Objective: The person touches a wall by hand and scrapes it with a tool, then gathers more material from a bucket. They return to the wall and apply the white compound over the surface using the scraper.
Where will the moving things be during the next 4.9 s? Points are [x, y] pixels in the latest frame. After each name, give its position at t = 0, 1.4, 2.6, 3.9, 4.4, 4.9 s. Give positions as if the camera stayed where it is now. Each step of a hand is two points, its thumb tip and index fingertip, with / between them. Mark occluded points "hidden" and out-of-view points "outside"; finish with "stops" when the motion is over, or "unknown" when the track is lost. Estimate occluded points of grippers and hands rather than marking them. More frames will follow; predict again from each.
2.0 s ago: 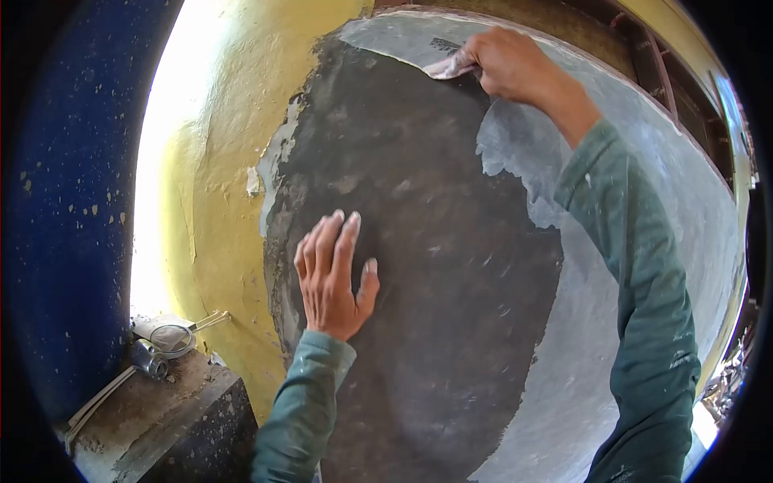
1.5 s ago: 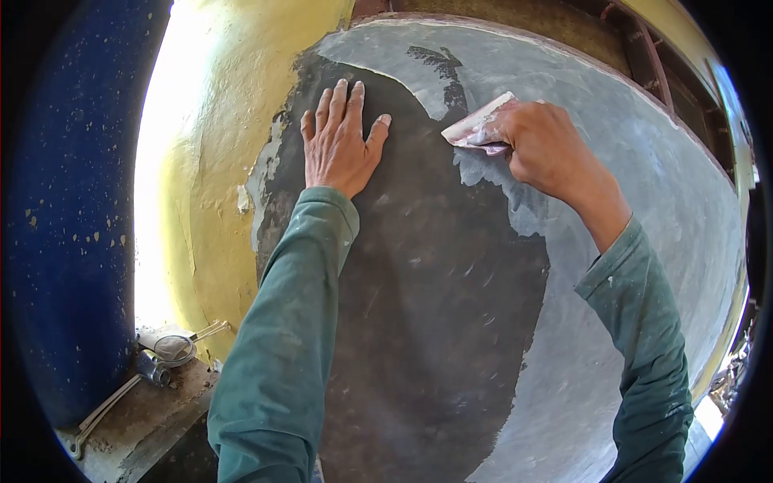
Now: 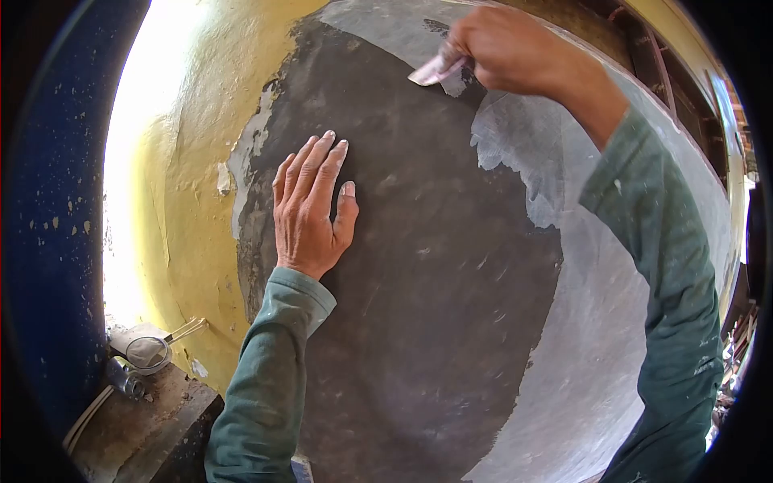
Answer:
red plastic scraper: [435, 69] [422, 71] outside [467, 111] [474, 24] [289, 13]
left hand: [343, 184]/[341, 142] [380, 251]/[371, 192] [363, 286]/[345, 234] unknown
right hand: [480, 57]/[450, 57] [441, 97]/[440, 95] outside [503, 124]/[484, 116] [488, 32]/[468, 15] [326, 4]/[320, 9]

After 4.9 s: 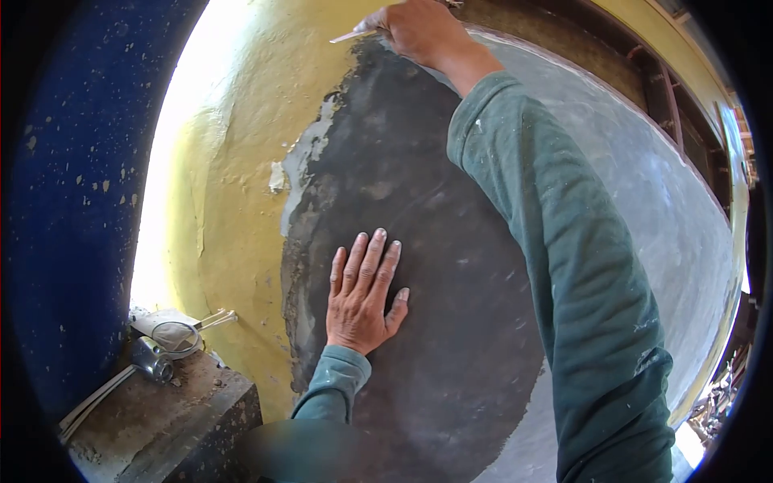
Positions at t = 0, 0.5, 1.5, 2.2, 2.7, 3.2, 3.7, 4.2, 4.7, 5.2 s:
red plastic scraper: [358, 33] [390, 69] [395, 109] [430, 112] [632, 270] [641, 358] [634, 425] outside outside outside
left hand: [401, 289]/[395, 244] [400, 290]/[395, 244] [400, 291]/[395, 244] [370, 287]/[353, 242] [336, 173]/[298, 145] [370, 139]/[333, 104] [377, 122]/[359, 87] [389, 285]/[350, 253] [454, 411]/[434, 391] [452, 452]/[444, 437]
right hand: [393, 31]/[385, 33] [432, 71]/[411, 69] [412, 97]/[391, 97] [445, 122]/[428, 104] [652, 288]/[654, 255] [649, 369]/[658, 353] [645, 434]/[652, 421] outside unknown

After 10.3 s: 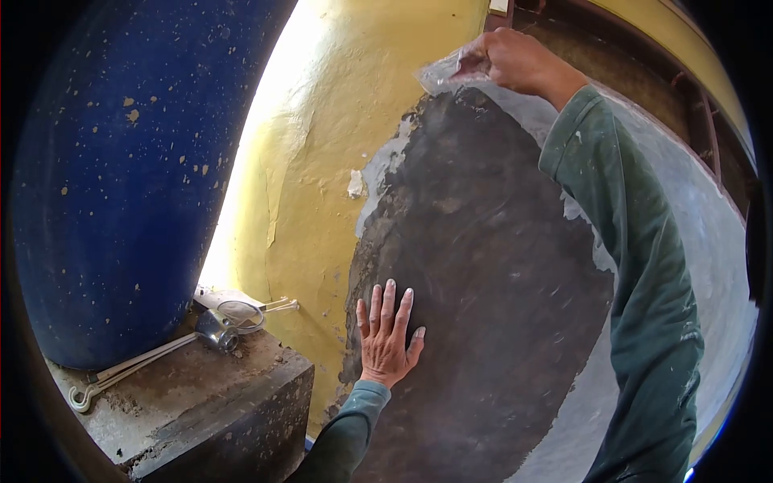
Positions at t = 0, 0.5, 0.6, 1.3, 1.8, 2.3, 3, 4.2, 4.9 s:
red plastic scraper: [469, 63] [472, 31] [468, 32] [473, 31] [487, 85] [455, 36] [372, 156] [452, 95] [373, 102]
right hand: [482, 69]/[462, 56] [476, 38]/[477, 28] [472, 39]/[475, 32] [482, 30]/[484, 28] [501, 84]/[494, 76] [461, 45]/[465, 36] [376, 171]/[381, 171] [471, 97]/[471, 89] [388, 98]/[385, 93]

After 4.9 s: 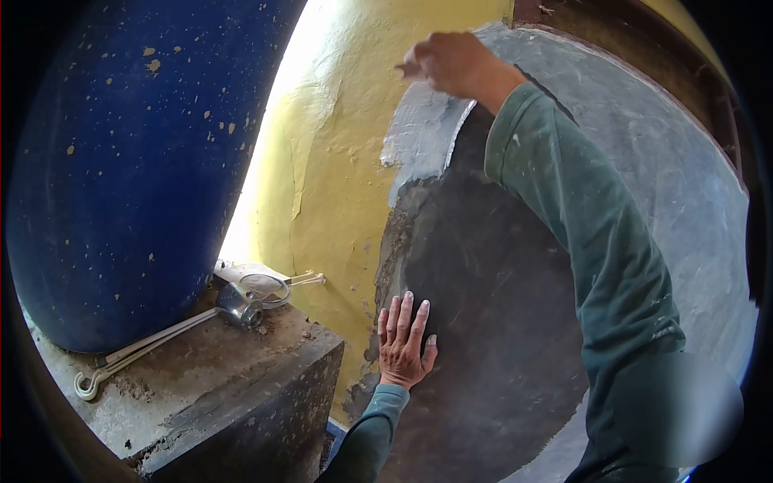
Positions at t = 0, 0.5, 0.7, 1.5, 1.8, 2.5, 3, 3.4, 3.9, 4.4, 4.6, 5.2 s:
red plastic scraper: [407, 69] [383, 100] [372, 166] [445, 52] [476, 88] [580, 168] [600, 300] [658, 199] [559, 327] [600, 89] [503, 53] [435, 153]
right hand: [424, 64]/[420, 60] [390, 107]/[390, 104] [381, 180]/[375, 177] [468, 47]/[461, 43] [504, 81]/[497, 77] [596, 185]/[576, 175] [598, 330]/[596, 307] [670, 226]/[655, 197] [559, 340]/[552, 316] [611, 101]/[600, 77] [521, 69]/[513, 55] [444, 163]/[446, 164]

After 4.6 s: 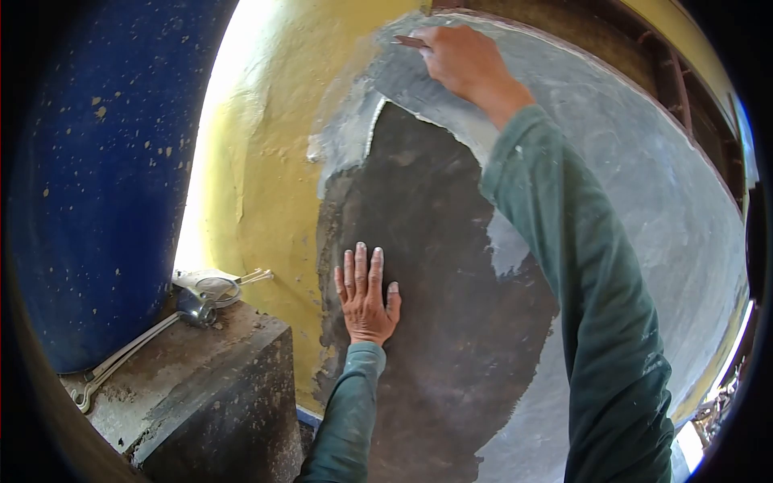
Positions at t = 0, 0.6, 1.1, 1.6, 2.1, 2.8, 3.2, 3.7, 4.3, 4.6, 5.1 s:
red plastic scraper: [411, 42] [352, 145] [450, 18] [407, 126] [503, 32] [548, 36] [445, 84] [577, 62] [585, 58] [561, 42] [390, 18]
right hand: [428, 55]/[421, 42] [361, 153]/[363, 153] [460, 30]/[449, 17] [429, 127]/[432, 128] [510, 40]/[506, 36] [545, 30]/[549, 30] [467, 87]/[466, 84] [568, 49]/[578, 62] [577, 45]/[581, 55] [564, 55]/[568, 52] [394, 38]/[394, 26]

